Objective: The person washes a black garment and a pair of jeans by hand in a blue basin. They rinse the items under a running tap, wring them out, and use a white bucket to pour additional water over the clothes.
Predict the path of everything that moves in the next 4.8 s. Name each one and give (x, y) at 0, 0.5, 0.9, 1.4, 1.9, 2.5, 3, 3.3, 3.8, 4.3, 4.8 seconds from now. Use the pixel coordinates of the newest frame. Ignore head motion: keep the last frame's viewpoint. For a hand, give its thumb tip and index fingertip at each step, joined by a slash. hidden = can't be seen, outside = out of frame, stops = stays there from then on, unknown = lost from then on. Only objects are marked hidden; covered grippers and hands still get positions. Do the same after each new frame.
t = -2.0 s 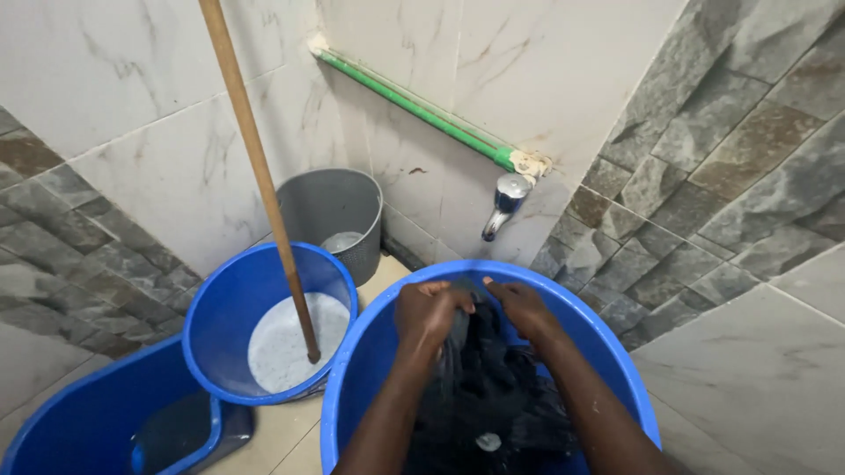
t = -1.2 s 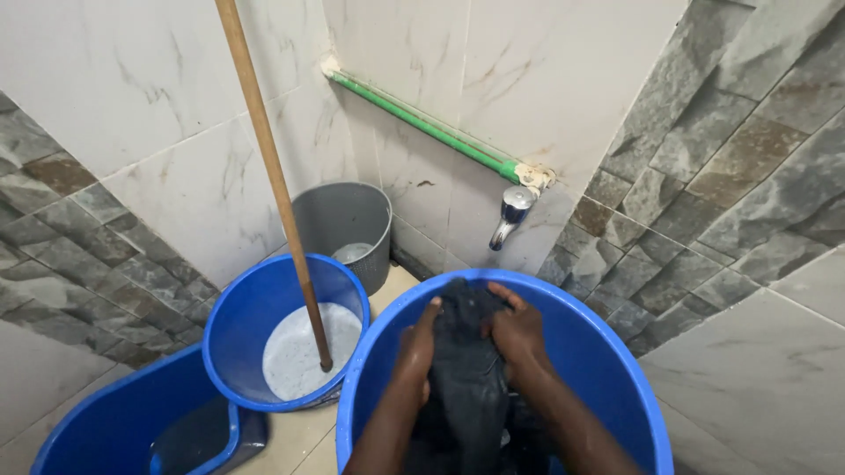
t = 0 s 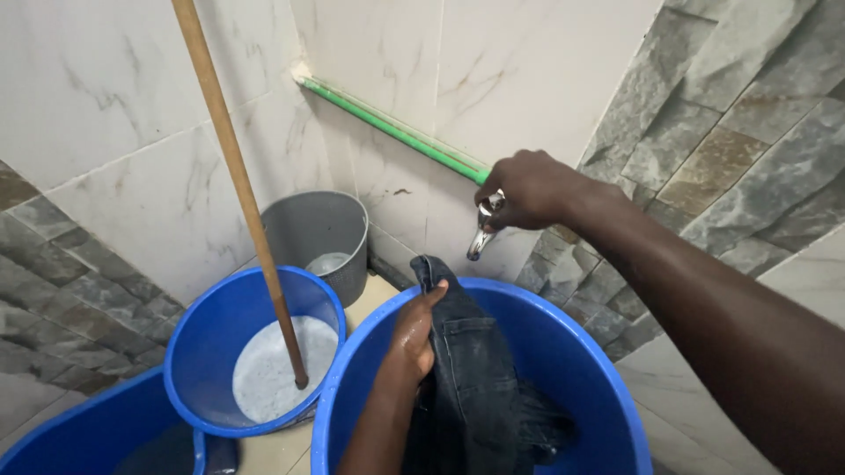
dark wet jeans: (475, 376) (473, 377) (474, 373) (461, 358) (461, 360) (461, 350) (462, 349) (461, 351) (458, 350) (464, 356) (451, 344)
left hand: (451, 283)/(454, 292) (445, 277)/(450, 289) (442, 282)/(451, 288) (422, 279)/(449, 273) (427, 294)/(451, 289) (383, 277)/(381, 282) (374, 275)/(381, 282) (397, 262)/(387, 272) (381, 267)/(379, 277) (416, 268)/(417, 278) (381, 263)/(401, 262)
right hand: (477, 231)/(479, 210) (505, 227)/(480, 222) (517, 252)/(529, 220) (487, 289)/(477, 307) (476, 312)/(458, 299) (536, 263)/(549, 278) (526, 253)/(533, 265) (519, 255)/(525, 265) (534, 254)/(541, 251) (495, 280)/(503, 242) (497, 281)/(504, 266)

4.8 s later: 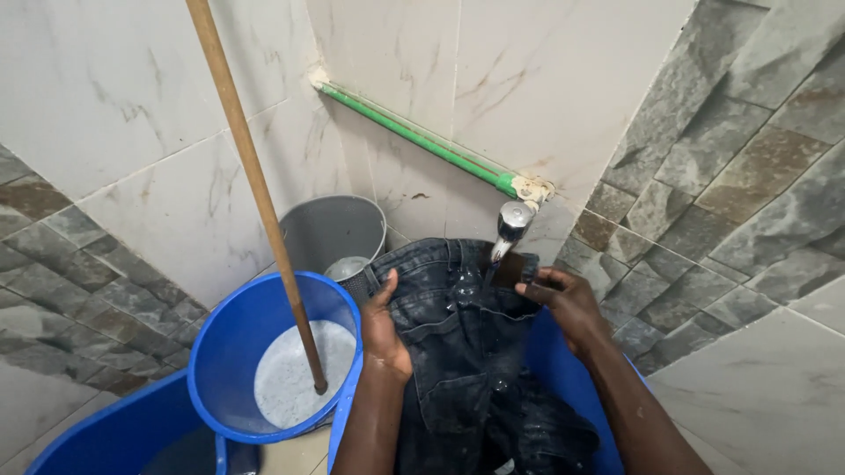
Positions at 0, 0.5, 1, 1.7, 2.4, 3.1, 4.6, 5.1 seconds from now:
dark wet jeans: (469, 354) (466, 363) (458, 347) (457, 358) (494, 377) (496, 375) (471, 349) (471, 346)
left hand: (396, 270)/(417, 268) (386, 273)/(368, 289) (367, 278)/(375, 269) (394, 297)/(402, 276) (494, 313)/(497, 309) (481, 300)/(474, 289) (405, 294)/(373, 310) (404, 281)/(373, 308)
right hand: (517, 287)/(525, 272) (508, 278)/(516, 272) (520, 273)/(526, 256) (497, 297)/(515, 243) (500, 297)/(480, 291) (522, 290)/(510, 287) (506, 275)/(501, 281) (520, 266)/(516, 275)

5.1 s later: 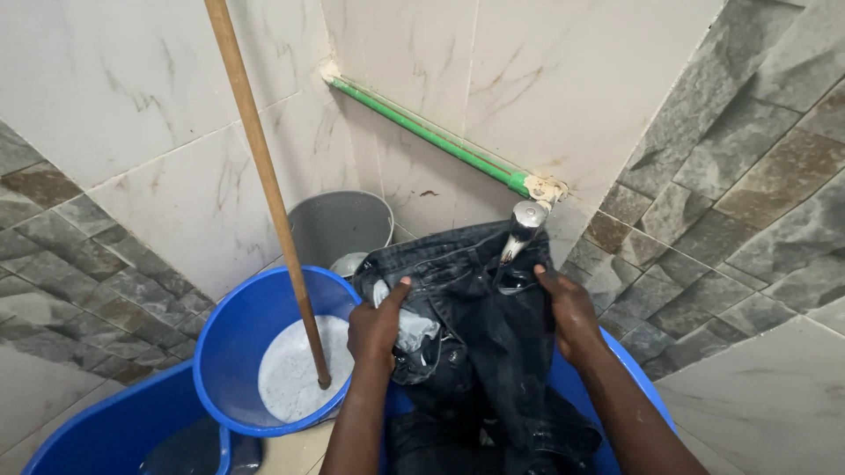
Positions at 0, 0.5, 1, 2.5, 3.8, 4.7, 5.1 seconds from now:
dark wet jeans: (478, 346) (489, 355) (500, 361) (506, 356) (520, 356) (511, 366) (513, 364)
left hand: (413, 279)/(381, 305) (444, 277)/(438, 294) (480, 289)/(460, 282) (456, 269)/(431, 268) (488, 319)/(451, 312) (455, 295)/(448, 296) (464, 291)/(459, 287)
right hand: (530, 267)/(525, 276) (491, 323)/(500, 293) (539, 311)/(543, 299) (548, 272)/(564, 277) (534, 265)/(551, 276) (540, 318)/(562, 290) (553, 314)/(568, 299)

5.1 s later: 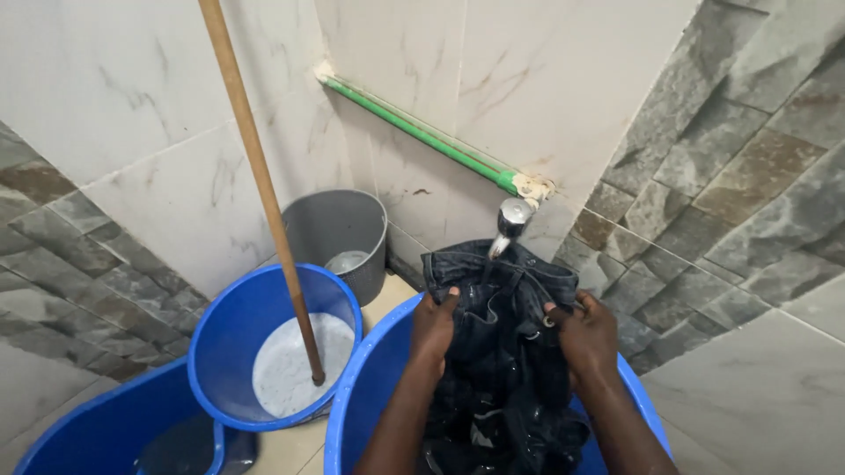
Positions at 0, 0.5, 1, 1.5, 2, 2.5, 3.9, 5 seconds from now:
dark wet jeans: (502, 354) (496, 352) (499, 349) (502, 351) (502, 353) (500, 353) (481, 355) (490, 369)
left hand: (454, 282)/(449, 279) (446, 286)/(434, 264) (446, 278)/(424, 254) (448, 285)/(433, 261) (444, 287)/(430, 266) (451, 280)/(432, 261) (423, 333)/(416, 331) (445, 325)/(484, 341)
right hand: (541, 305)/(556, 290) (537, 294)/(551, 276) (548, 294)/(559, 273) (541, 299)/(554, 277) (527, 292)/(547, 279) (528, 313)/(557, 289) (529, 312)/(513, 284) (503, 327)/(506, 308)

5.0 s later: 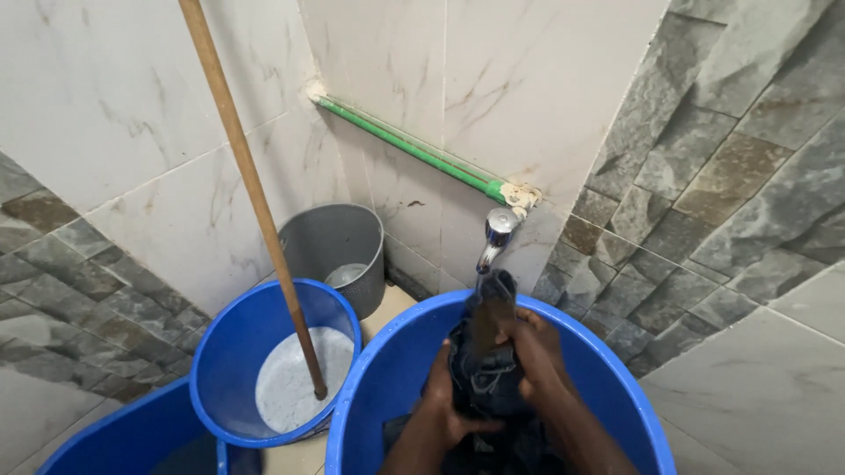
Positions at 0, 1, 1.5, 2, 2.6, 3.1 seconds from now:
dark wet jeans: (488, 383) (498, 378) (504, 380) (504, 391) (501, 377) (508, 393)
left hand: (442, 339)/(482, 354) (441, 316)/(484, 315) (471, 375)/(478, 344) (449, 319)/(494, 329) (500, 352)/(492, 308) (476, 325)/(478, 325)
right hand: (499, 340)/(501, 321) (517, 337)/(505, 301) (524, 295)/(508, 320) (506, 351)/(493, 308) (527, 285)/(515, 300) (523, 351)/(511, 320)

